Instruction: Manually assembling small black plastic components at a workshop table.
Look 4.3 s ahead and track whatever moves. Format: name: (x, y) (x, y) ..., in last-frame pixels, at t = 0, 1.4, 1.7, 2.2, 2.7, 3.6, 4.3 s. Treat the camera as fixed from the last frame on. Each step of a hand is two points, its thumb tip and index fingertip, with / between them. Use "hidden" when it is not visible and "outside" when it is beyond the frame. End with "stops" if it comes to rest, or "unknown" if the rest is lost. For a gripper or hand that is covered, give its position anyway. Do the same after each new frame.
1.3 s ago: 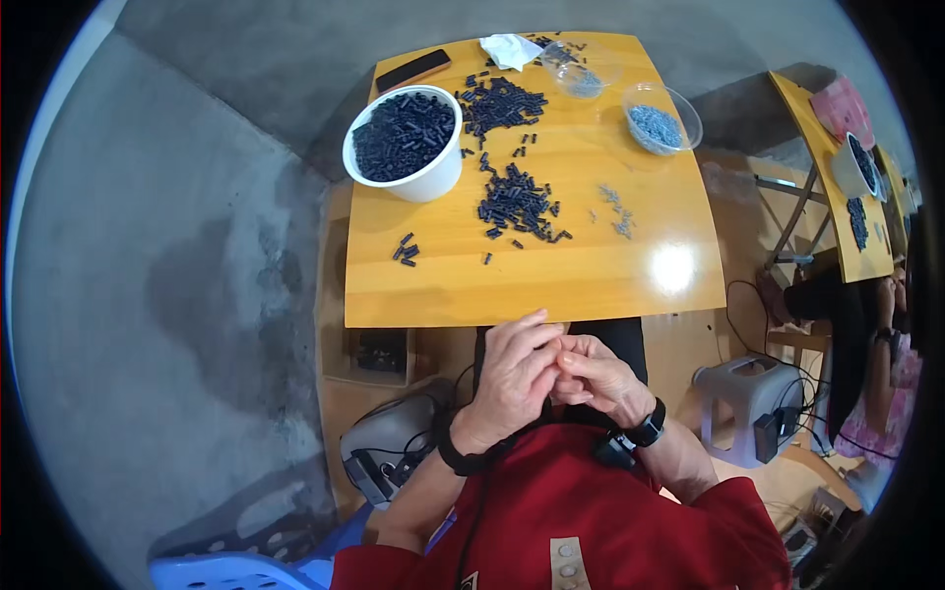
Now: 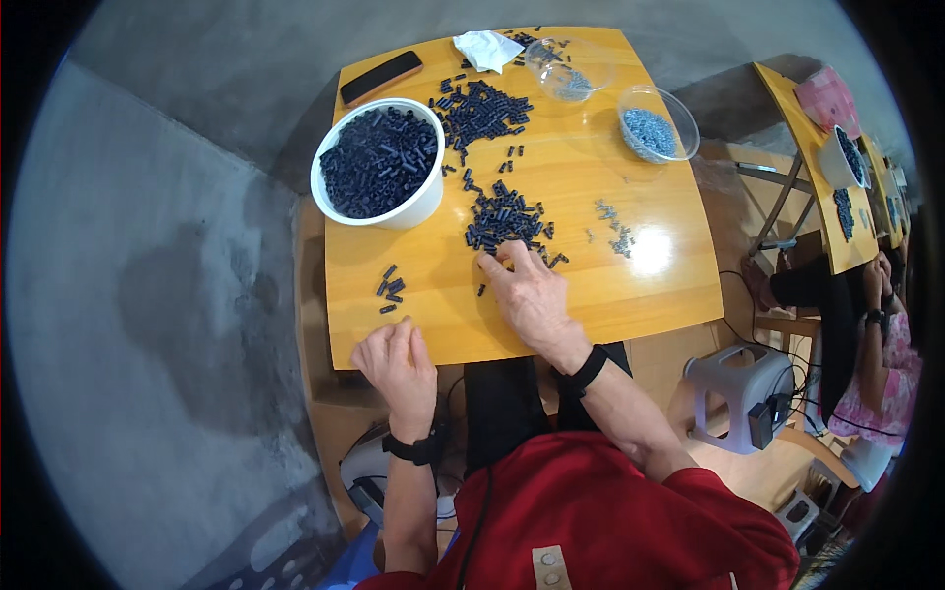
pile of small black plastic parts: (506, 223) (513, 257) (517, 283) (517, 294) (517, 296) (523, 289) (529, 288)
left hand: (412, 334)/(407, 321) (541, 282)/(499, 224) (546, 312)/(498, 245) (543, 314)/(497, 253) (536, 309)/(495, 254) (506, 297)/(462, 246) (516, 317)/(472, 258)
right hand: (506, 281)/(484, 256) (510, 287)/(515, 230) (513, 308)/(517, 254) (514, 315)/(516, 261) (512, 318)/(517, 261) (586, 280)/(600, 237) (604, 229)/(622, 186)

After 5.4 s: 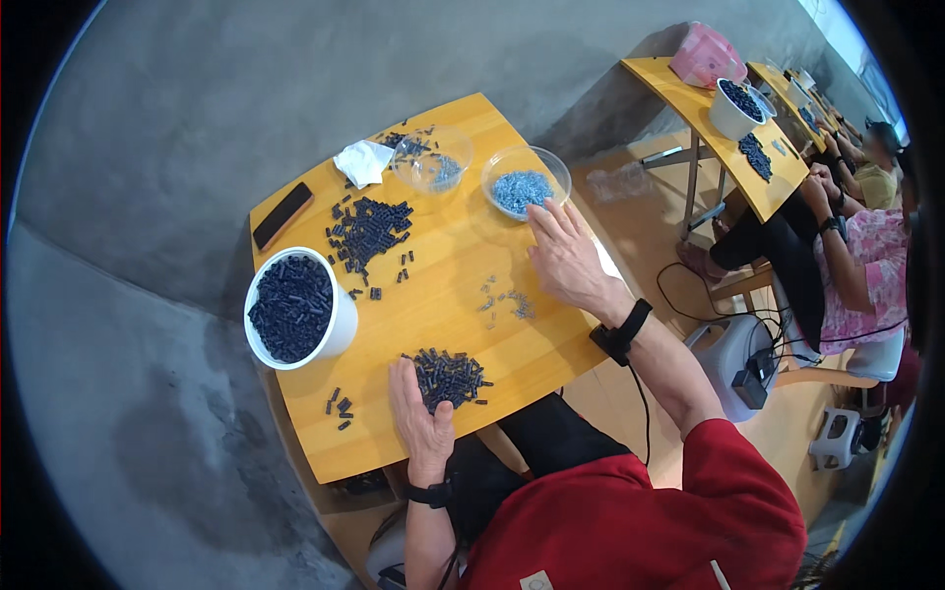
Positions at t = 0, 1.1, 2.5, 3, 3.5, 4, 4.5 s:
clear bowl full of small blue springs: (526, 184) (566, 270) stops
left hand: (453, 403)/(404, 362) (482, 386)/(421, 346) (494, 383)/(429, 341) (440, 398)/(401, 379) (440, 430)/(432, 422) (445, 429)/(440, 424) (448, 424)/(440, 417)
right hand: (532, 252)/(536, 220) (526, 350)/(535, 300) (509, 395)/(514, 382) (503, 377)/(507, 372) (484, 407)/(483, 403) (469, 401)/(463, 391) (466, 394)/(464, 386)

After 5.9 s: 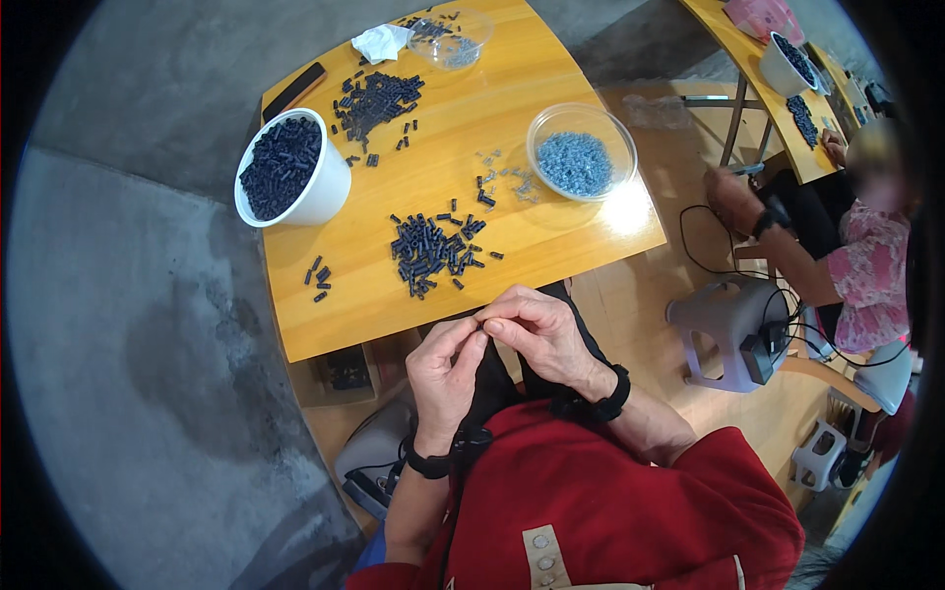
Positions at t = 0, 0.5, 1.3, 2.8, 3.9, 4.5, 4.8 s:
small black plastic sleeve: (480, 324) (472, 332) (480, 326) (484, 331) (493, 342) (464, 333) (463, 330)
left hand: (479, 337)/(476, 320) (474, 343)/(470, 327) (479, 334)/(473, 317) (482, 338)/(479, 325) (487, 347)/(484, 337) (463, 339)/(461, 331) (461, 338)/(459, 330)
right hand: (492, 328)/(481, 318) (502, 324)/(487, 316) (492, 324)/(487, 319) (527, 286)/(514, 281) (508, 341)/(502, 334) (505, 271)/(508, 264) (507, 272)/(505, 262)

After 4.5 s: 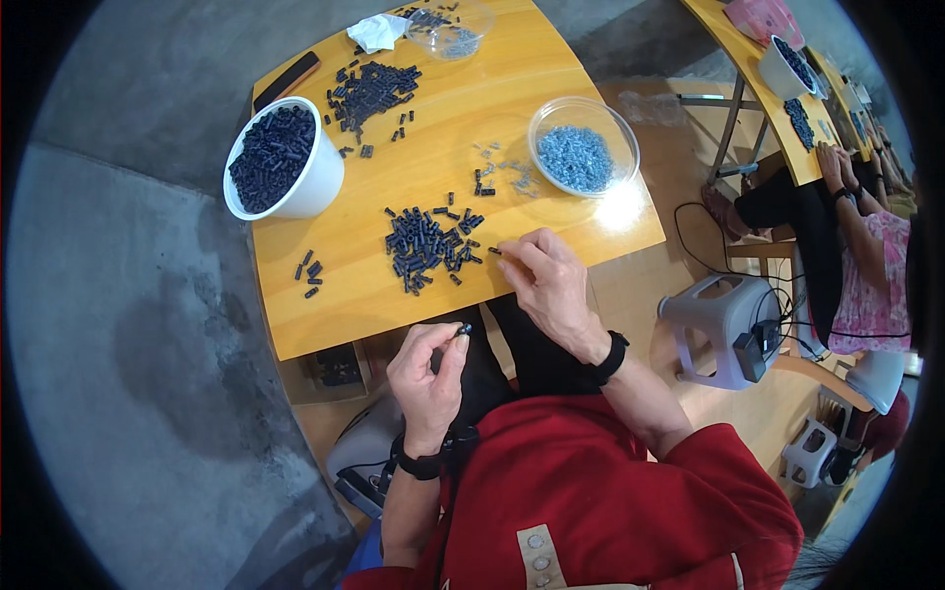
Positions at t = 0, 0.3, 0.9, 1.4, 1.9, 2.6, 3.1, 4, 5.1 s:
small black plastic sleeve: (462, 330) (461, 328) (489, 359) stops
small black plastic plunger: (495, 251) (497, 256) (511, 358) (514, 365) (512, 364) (508, 359) (514, 357) (504, 359) (503, 357)
left hand: (461, 337)/(459, 328) (459, 335)/(456, 327) (477, 365)/(479, 357) (485, 366)/(482, 356) stops
right hand: (503, 267)/(506, 260) (505, 268)/(504, 258) (522, 344)/(510, 342) (524, 344)/(515, 352) (523, 343)/(516, 349) (514, 347)/(520, 351) (522, 337)/(523, 349) (507, 340)/(505, 346) (500, 341)/(487, 356)

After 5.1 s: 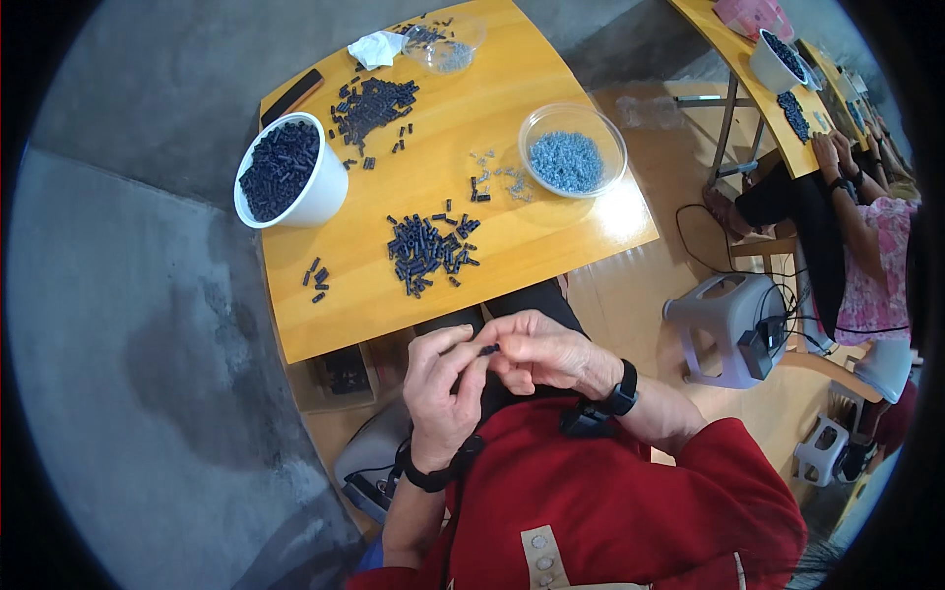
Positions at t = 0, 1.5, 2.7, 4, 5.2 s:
small black plastic sleeve: (489, 350) hidden (322, 321) (310, 293) (310, 293)
left hand: (481, 357)/(478, 344) (490, 387)/(492, 378) (331, 328)/(325, 324) (443, 329)/(439, 318) (481, 365)/(481, 353)
right hand: (495, 337)/(483, 352) (486, 396)/(495, 396) (482, 330)/(472, 333) (473, 274)/(461, 265) (494, 357)/(493, 355)

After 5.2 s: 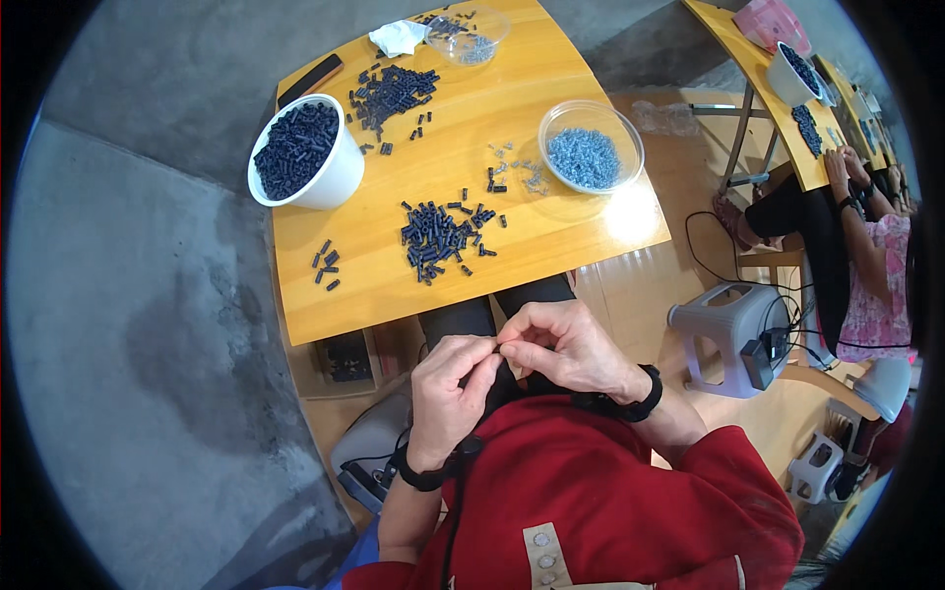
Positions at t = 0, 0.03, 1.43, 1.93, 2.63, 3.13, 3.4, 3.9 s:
small black plastic sleeve: (495, 348) (495, 347) (488, 352) (496, 351) (499, 345) (497, 339) (495, 334) (483, 328)
left hand: (491, 356)/(491, 343) (492, 358)/(492, 345) (486, 362)/(480, 348) (487, 357)/(485, 346) (487, 351)/(494, 339) (492, 348)/(490, 333) (485, 343)/(484, 330) (476, 336)/(475, 324)
right hand: (504, 347)/(504, 346) (503, 348)/(503, 347) (531, 331)/(515, 322) (529, 335)/(519, 333) (518, 327)/(520, 337) (513, 325)/(513, 332) (520, 311)/(519, 318) (492, 247)/(498, 246)

